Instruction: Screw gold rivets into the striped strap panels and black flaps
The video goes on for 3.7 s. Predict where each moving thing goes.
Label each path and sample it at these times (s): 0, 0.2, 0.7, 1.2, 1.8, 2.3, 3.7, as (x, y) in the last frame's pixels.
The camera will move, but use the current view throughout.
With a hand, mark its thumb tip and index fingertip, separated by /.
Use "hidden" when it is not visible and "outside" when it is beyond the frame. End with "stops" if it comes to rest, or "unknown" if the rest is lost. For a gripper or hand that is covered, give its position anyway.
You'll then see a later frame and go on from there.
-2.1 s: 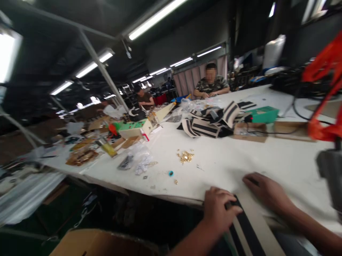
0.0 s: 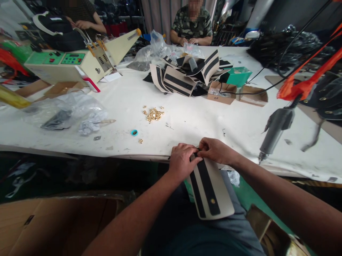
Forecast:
gray electric screwdriver: (275, 132) (275, 132) (275, 132) (275, 132) (273, 132) (223, 122) (211, 130)
right hand: (200, 154)/(201, 152) (200, 154)/(201, 153) (200, 153)/(200, 154) (221, 142)/(223, 143) (256, 129)/(256, 133) (201, 129)/(206, 135) (194, 142)/(201, 145)

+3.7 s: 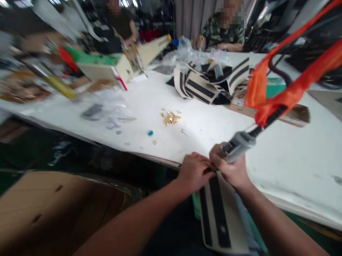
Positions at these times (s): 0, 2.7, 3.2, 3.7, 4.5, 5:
beige and black striped panel: (221, 212) (207, 181) (206, 183) (209, 184) (205, 180) (205, 180)
right hand: (212, 156)/(219, 160) (210, 168)/(208, 161) (210, 167)/(210, 161) (209, 166)/(209, 163) (209, 171)/(206, 165) unknown

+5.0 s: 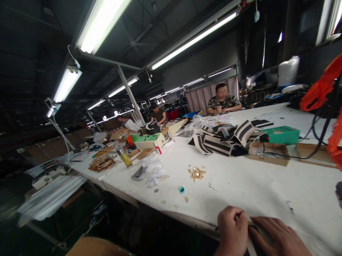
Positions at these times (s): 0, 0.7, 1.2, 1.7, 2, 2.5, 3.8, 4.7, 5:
beige and black striped panel: (253, 248) (254, 249) (257, 250) (260, 238) (250, 239) (247, 239) (241, 248) (250, 248) (254, 254)
left hand: (242, 215)/(247, 219) (243, 214)/(247, 219) (244, 209)/(243, 210) (252, 223)/(244, 208) (238, 205)/(232, 196) (233, 199)/(230, 192) (227, 219)/(226, 206) (235, 233)/(234, 220) (235, 236)/(235, 223)

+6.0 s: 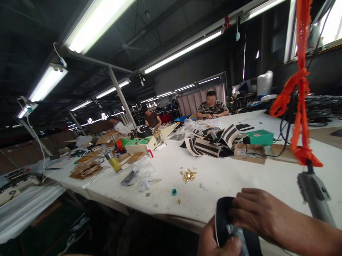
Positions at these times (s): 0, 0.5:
right hand: (233, 222)/(239, 226) (232, 219)/(232, 223)

